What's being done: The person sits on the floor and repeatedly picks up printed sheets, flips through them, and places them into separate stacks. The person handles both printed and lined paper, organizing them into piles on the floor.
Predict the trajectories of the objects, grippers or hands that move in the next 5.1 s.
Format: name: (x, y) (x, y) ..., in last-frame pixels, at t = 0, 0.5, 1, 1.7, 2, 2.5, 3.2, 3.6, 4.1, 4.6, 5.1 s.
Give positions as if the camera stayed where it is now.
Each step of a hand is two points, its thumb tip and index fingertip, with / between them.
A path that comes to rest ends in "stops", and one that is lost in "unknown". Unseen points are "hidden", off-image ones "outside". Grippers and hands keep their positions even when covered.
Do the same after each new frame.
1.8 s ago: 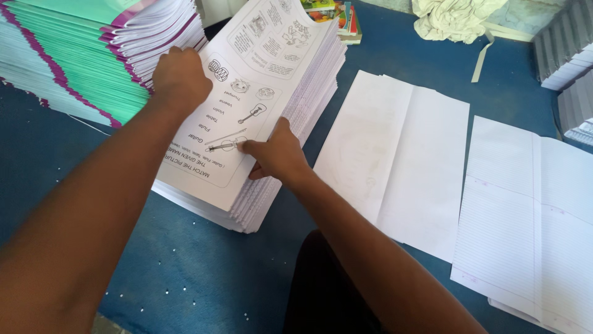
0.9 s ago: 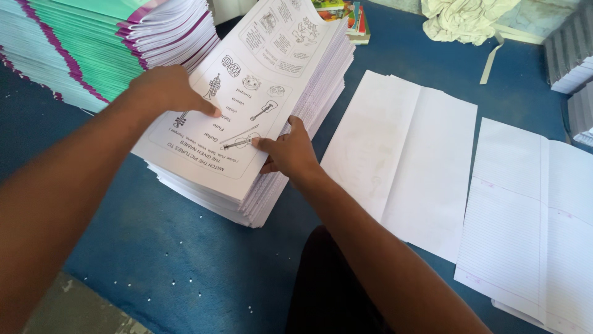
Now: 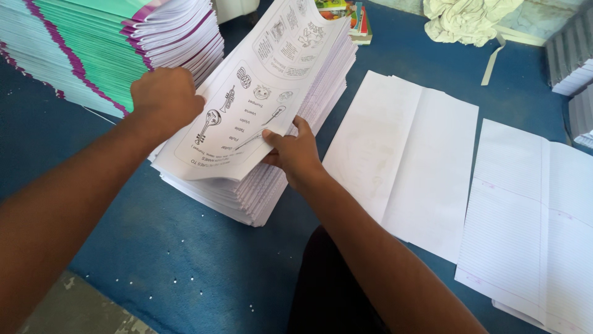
left hand: (199, 102)/(186, 98) (207, 96)/(184, 89) (199, 91)/(179, 89) (203, 106)/(188, 96) (251, 90)/(230, 56) (404, 140)/(404, 124) (471, 234)/(461, 221) (466, 257)/(456, 241) (491, 268)/(477, 269) (490, 252)/(472, 260) (499, 259)/(481, 253)
right hand: (266, 131)/(287, 119) (275, 122)/(292, 113) (263, 125)/(282, 117) (259, 142)/(286, 120) (304, 135)/(321, 119) (440, 181)/(451, 167) (536, 301)/(546, 283) (521, 310)/(530, 283) (504, 309)/(509, 280) (517, 290)/(518, 289) (529, 282)/(538, 290)

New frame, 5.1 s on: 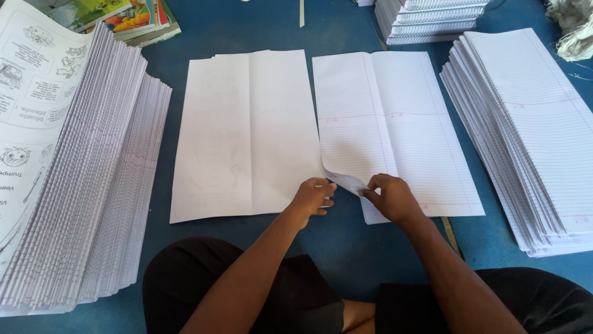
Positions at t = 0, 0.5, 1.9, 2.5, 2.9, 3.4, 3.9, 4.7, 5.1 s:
creased lined sheet: (386, 128) (385, 128) (383, 133) (381, 133) (380, 134) (380, 135) (379, 135) (369, 135) (368, 134)
folded bundle of lined pages: (541, 119) (541, 119) (541, 119) (543, 117) (541, 119) (538, 123) (504, 80) (424, 122) (420, 121)
left hand: (336, 186)/(329, 185) (330, 170)/(335, 189) (330, 191)/(331, 197) (319, 188)/(316, 197) (321, 193)/(315, 190) (321, 193)/(314, 188) (319, 189)/(313, 183) (315, 192)/(310, 176) (316, 192)/(310, 175)
right hand: (359, 193)/(370, 195) (356, 184)/(370, 204) (509, 171)/(539, 164) (499, 162)/(534, 146) (508, 153)/(519, 156) (505, 153)/(522, 135) (522, 115)/(524, 91) (442, 126)/(451, 114) (435, 130)/(440, 123)

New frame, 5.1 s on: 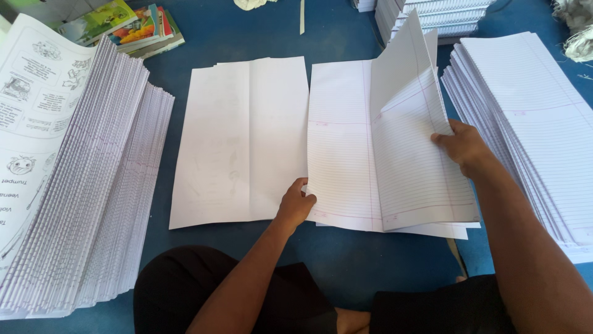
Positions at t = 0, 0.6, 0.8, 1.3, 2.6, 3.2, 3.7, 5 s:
creased lined sheet: (369, 139) (370, 140) (372, 141) (375, 142) (388, 142) (411, 141) stops
folded bundle of lined pages: (417, 128) (417, 134) (418, 135) (420, 136) (430, 140) hidden hidden hidden
left hand: (313, 199)/(309, 182) (315, 196)/(309, 181) (315, 196)/(310, 181) (316, 195)/(309, 179) (408, 190)/(407, 196) (427, 193)/(428, 206) (367, 195)/(366, 193) (376, 193)/(372, 196)
right hand: (434, 136)/(440, 129) (439, 143)/(448, 136) (440, 145)/(449, 137) (443, 146)/(452, 137) (440, 144)/(446, 153) (427, 154)/(436, 159) (436, 160)/(441, 160) (432, 163)/(442, 160)

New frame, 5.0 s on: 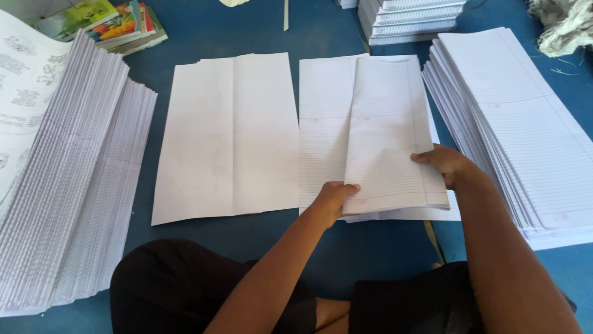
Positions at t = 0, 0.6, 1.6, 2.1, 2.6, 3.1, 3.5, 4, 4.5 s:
creased lined sheet: (391, 132) (369, 116) (294, 135) (293, 138) (293, 138) (293, 138) (293, 139) (291, 138) (289, 128)
left hand: (358, 186)/(355, 190) (255, 166)/(256, 168) (167, 196)/(148, 195) (149, 191)/(133, 193) (149, 189)/(137, 192) (148, 189)/(136, 189) (146, 189)/(137, 188) (144, 186)/(141, 185) (164, 171)/(156, 172)
right hand: (412, 155)/(422, 152) (390, 146)/(397, 138) (313, 162)/(318, 156) (312, 166)/(317, 160) (312, 166)/(316, 160) (311, 166)/(316, 161) (311, 166)/(315, 161) (310, 165)/(314, 160) (309, 158)/(313, 152)

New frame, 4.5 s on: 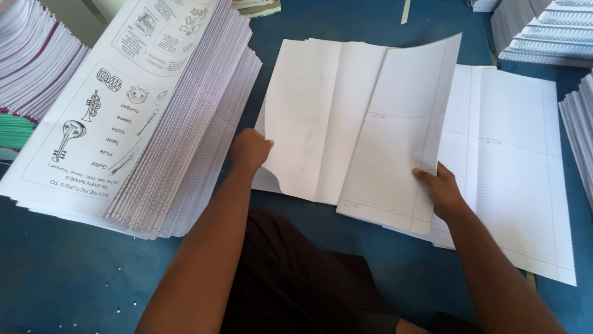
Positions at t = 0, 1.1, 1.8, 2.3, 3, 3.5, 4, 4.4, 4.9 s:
creased lined sheet: (400, 134) (384, 113) (384, 193) hidden hidden hidden hidden hidden hidden
cover sheet printed with instruments: (326, 119) (347, 104) (368, 118) (370, 120) (373, 113) (373, 113) (382, 111) (372, 100) (390, 74)
left hand: (271, 143)/(262, 142) (354, 145)/(341, 148) (380, 172)/(369, 172) (331, 142)/(328, 143) (343, 136)/(342, 141) (344, 140)/(344, 145) (343, 142)/(344, 145) (338, 115)/(339, 112) (350, 100)/(353, 94)
right hand: (416, 171)/(418, 164) (384, 147)/(387, 143) (402, 128)/(387, 138) (382, 153)/(383, 148) (393, 138)/(399, 142) (396, 140)/(395, 145) (404, 154)/(407, 142) (401, 161)/(403, 148) (419, 129)/(426, 114)

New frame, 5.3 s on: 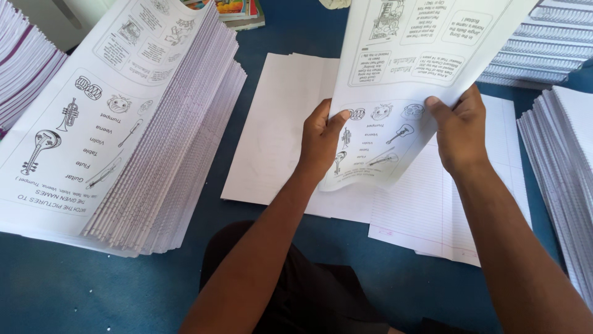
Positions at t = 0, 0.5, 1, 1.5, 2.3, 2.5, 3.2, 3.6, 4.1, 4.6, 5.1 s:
cover sheet printed with instruments: (391, 89) (386, 98) (387, 99) (387, 96) (385, 91) (381, 89) (378, 75) (322, 39) (155, 40) (86, 84) (104, 89)
left hand: (347, 112)/(352, 104) (334, 107)/(336, 104) (335, 120)/(335, 108) (340, 125)/(344, 121) (330, 121)/(334, 118) (336, 127)/(337, 128) (331, 110)/(329, 118) (277, 52)/(276, 56) (108, 39)/(100, 41) (28, 75)/(23, 71) (77, 83)/(66, 80)
right hand: (429, 100)/(437, 78) (422, 107)/(429, 84) (421, 110)/(427, 89) (418, 113)/(425, 92) (407, 119)/(410, 102) (404, 119)/(408, 100) (412, 128)/(411, 130) (358, 96)/(357, 99) (195, 91)/(197, 93) (115, 119)/(125, 123) (127, 115)/(138, 115)

